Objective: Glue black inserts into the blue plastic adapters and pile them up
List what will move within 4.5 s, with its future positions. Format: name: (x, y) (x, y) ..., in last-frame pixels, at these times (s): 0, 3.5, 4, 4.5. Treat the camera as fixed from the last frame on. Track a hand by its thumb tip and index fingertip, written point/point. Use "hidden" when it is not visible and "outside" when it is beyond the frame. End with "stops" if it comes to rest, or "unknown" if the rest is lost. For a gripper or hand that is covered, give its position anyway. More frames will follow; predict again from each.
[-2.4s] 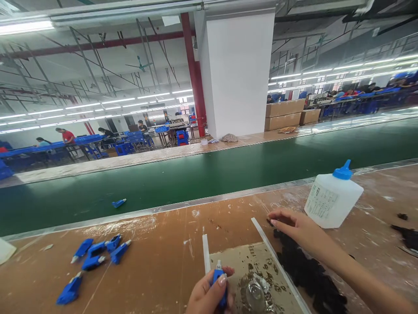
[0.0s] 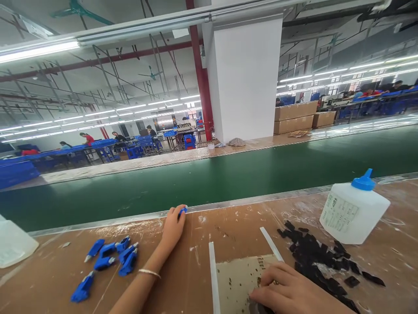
white glue bottle with blue nozzle: (353, 212) (353, 212) (352, 216) (336, 207)
blue plastic adapter: (183, 211) (169, 242) (174, 247) (180, 250)
left hand: (183, 213)/(186, 209) (170, 231)/(179, 221) (173, 240)/(185, 232) (179, 246)/(188, 236)

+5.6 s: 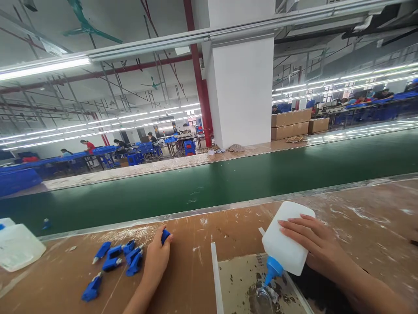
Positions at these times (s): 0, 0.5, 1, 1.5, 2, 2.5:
white glue bottle with blue nozzle: (287, 239) (288, 240) (291, 238) (293, 235) (298, 233) (301, 234)
right hand: (295, 233)/(278, 227) (297, 235)/(278, 233) (294, 234)/(283, 228) (298, 231)/(286, 229) (301, 229)/(293, 221) (304, 229)/(298, 221)

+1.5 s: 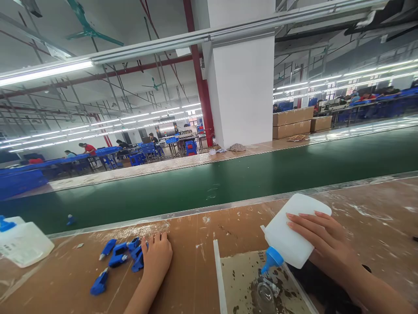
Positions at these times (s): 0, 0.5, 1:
right hand: (301, 228)/(289, 225) (304, 226)/(295, 217) (306, 225)/(300, 217)

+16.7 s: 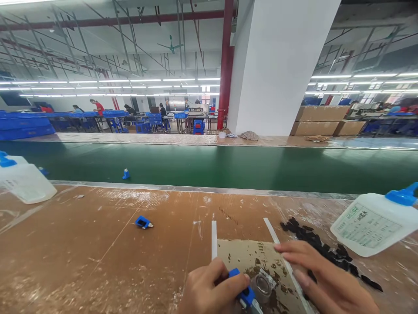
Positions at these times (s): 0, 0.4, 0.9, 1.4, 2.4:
blue plastic adapter: (243, 290) (219, 256) (219, 256) (214, 255) hidden
left hand: (230, 280)/(246, 279) (207, 250)/(225, 250) (210, 253)/(225, 250) (202, 252)/(218, 253) (168, 220)/(169, 225)
right hand: (292, 271)/(278, 262) (299, 224)/(292, 218) (286, 226)/(274, 226) (289, 229)/(278, 234) (285, 237)/(281, 241)

